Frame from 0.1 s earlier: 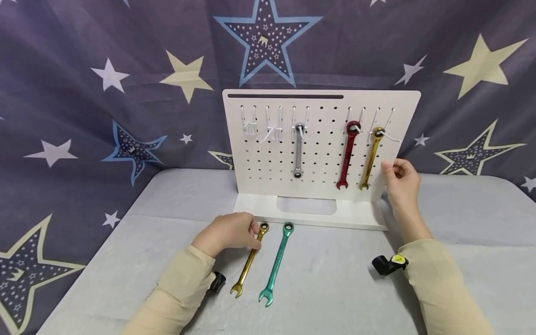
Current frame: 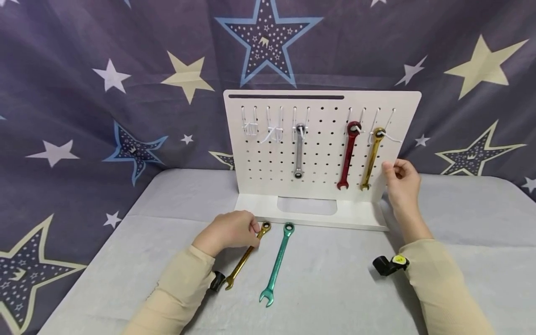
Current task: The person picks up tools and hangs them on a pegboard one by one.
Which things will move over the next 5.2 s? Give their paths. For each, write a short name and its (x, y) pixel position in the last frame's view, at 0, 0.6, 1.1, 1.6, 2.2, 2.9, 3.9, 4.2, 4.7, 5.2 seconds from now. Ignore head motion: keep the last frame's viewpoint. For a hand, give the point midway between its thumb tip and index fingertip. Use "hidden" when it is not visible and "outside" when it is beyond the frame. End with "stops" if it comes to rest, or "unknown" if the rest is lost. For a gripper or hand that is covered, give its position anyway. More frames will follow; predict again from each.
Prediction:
gold combination wrench: (248, 255) (244, 254) (248, 238) (252, 219) (253, 193) (255, 173) (265, 163) (267, 160) (272, 158) (273, 157)
left hand: (251, 239) (248, 239) (258, 224) (259, 208) (254, 181) (256, 160) (264, 149) (267, 145) stops

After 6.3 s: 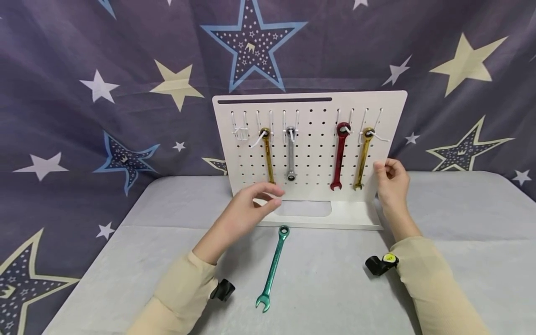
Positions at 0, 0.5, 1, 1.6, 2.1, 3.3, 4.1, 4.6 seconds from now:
green combination wrench: (274, 267) (274, 267) (274, 267) (273, 267) (266, 261) (263, 245) (263, 218) (251, 199)
left hand: (277, 197) (280, 225) (278, 247) (274, 250) (268, 253) (268, 243) (269, 209) (252, 189)

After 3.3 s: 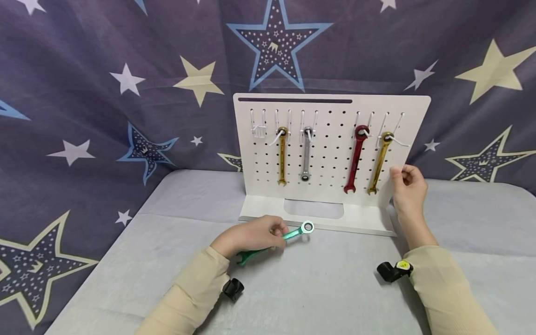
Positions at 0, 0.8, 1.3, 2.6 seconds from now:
green combination wrench: (276, 242) (277, 216) (266, 197) (252, 165)
left hand: (280, 241) (282, 207) (267, 186) (248, 155)

